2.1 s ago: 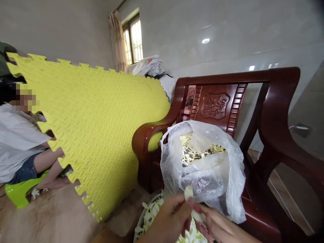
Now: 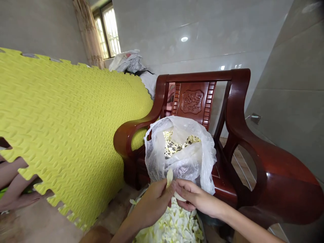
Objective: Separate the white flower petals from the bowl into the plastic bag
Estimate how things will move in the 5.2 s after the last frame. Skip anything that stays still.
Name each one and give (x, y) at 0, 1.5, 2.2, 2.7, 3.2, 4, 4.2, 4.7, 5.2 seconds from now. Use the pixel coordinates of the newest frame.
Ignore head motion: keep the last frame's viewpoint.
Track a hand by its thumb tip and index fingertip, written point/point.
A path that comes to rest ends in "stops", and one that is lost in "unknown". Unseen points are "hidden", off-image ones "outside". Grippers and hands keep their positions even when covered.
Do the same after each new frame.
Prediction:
white flower petal cluster: (173, 187) (171, 181) (174, 182) (177, 184) (173, 184) (156, 183) (156, 183) (162, 187) (165, 184)
left hand: (175, 181)/(172, 195) (164, 190)/(164, 198) (167, 194)/(166, 198) unknown
right hand: (174, 185)/(176, 197) (168, 173)/(177, 186) (171, 174)/(182, 189) (177, 182)/(182, 193) (170, 182)/(176, 197) (165, 175)/(166, 184) (163, 183)/(163, 184) (165, 194)/(162, 194) (168, 191)/(162, 189)

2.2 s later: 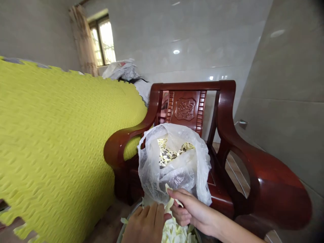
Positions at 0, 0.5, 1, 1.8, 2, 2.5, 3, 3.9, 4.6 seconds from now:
white flower petal cluster: (170, 198) (174, 201) (170, 201) (151, 200) (151, 200) (157, 204) (160, 201) (142, 195) (134, 185)
right hand: (167, 190)/(180, 205) (173, 199)/(180, 210) (167, 199)/(173, 215) (160, 190)/(161, 201) (159, 200)/(159, 200) (161, 213)/(157, 213) (164, 209)/(158, 207) (166, 206)/(170, 199) (155, 192)/(159, 205)

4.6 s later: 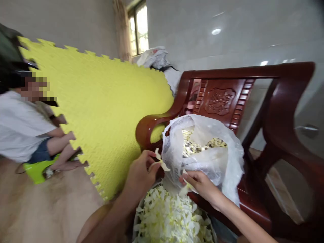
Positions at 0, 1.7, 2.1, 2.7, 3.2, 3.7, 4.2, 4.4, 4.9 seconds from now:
white flower petal cluster: (161, 161) (161, 149) (165, 164) (170, 184) (174, 171) (176, 166) (175, 169) (172, 166) (156, 162)
white flower petal piece: (186, 185) (172, 157) (187, 159) hidden hidden hidden hidden hidden hidden
left hand: (158, 162)/(155, 158) (165, 156)/(163, 158) unknown
right hand: (179, 172)/(181, 184) (179, 149)/(178, 156) (183, 160)/(189, 167) (180, 171)/(183, 177) (174, 169)/(172, 170) (181, 161)/(180, 158) (177, 173)/(175, 173) (175, 169)/(174, 170) (186, 148)/(185, 154)

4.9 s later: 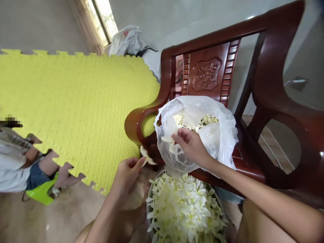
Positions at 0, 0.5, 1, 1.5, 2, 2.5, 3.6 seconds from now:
white flower petal cluster: (147, 157) (149, 162) (142, 151) (158, 155) (157, 160) (170, 163) (156, 152)
white flower petal piece: (171, 142) (179, 148) (158, 160) (168, 167) (199, 182) hidden hidden
left hand: (149, 156)/(140, 169) (147, 162)/(144, 168) (143, 159)/(147, 158) (163, 162)/(164, 161) (159, 162)/(155, 161) (173, 167)/(169, 170) (163, 166)/(160, 161)
right hand: (172, 136)/(173, 142) (176, 141)/(177, 149) (155, 158)/(157, 161) (158, 160)/(164, 162) (189, 179)/(198, 184) (181, 159)/(185, 162) (173, 165)/(184, 166)

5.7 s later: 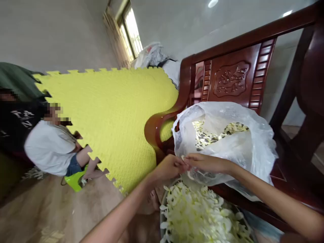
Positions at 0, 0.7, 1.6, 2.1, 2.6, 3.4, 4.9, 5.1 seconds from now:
white flower petal cluster: (184, 169) (191, 164) (181, 154) (198, 164) (193, 170) (189, 166) (193, 166) (189, 154)
right hand: (184, 166)/(188, 169) (189, 154)/(202, 149) (192, 165)/(184, 155) (196, 157)/(199, 166) (191, 161)/(192, 166) (192, 154)/(193, 166) (193, 162)/(197, 168) (202, 148)/(205, 154)

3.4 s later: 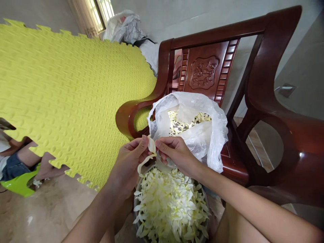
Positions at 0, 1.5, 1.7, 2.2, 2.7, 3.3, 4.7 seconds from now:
white flower petal cluster: (150, 154) (156, 153) (154, 142) (172, 139) (161, 158) (158, 155) (164, 160)
left hand: (154, 136)/(154, 146) (158, 147)/(156, 151) (141, 135)/(141, 139) (153, 154)/(153, 145) (161, 157)/(159, 156) (159, 155)/(157, 155) (166, 153)/(161, 150)
right hand: (154, 142)/(156, 153) (157, 149)/(160, 155) (167, 136)/(170, 141) (166, 137)/(174, 130) (154, 153)/(170, 142) (152, 149)/(171, 146) (157, 146)/(173, 149)

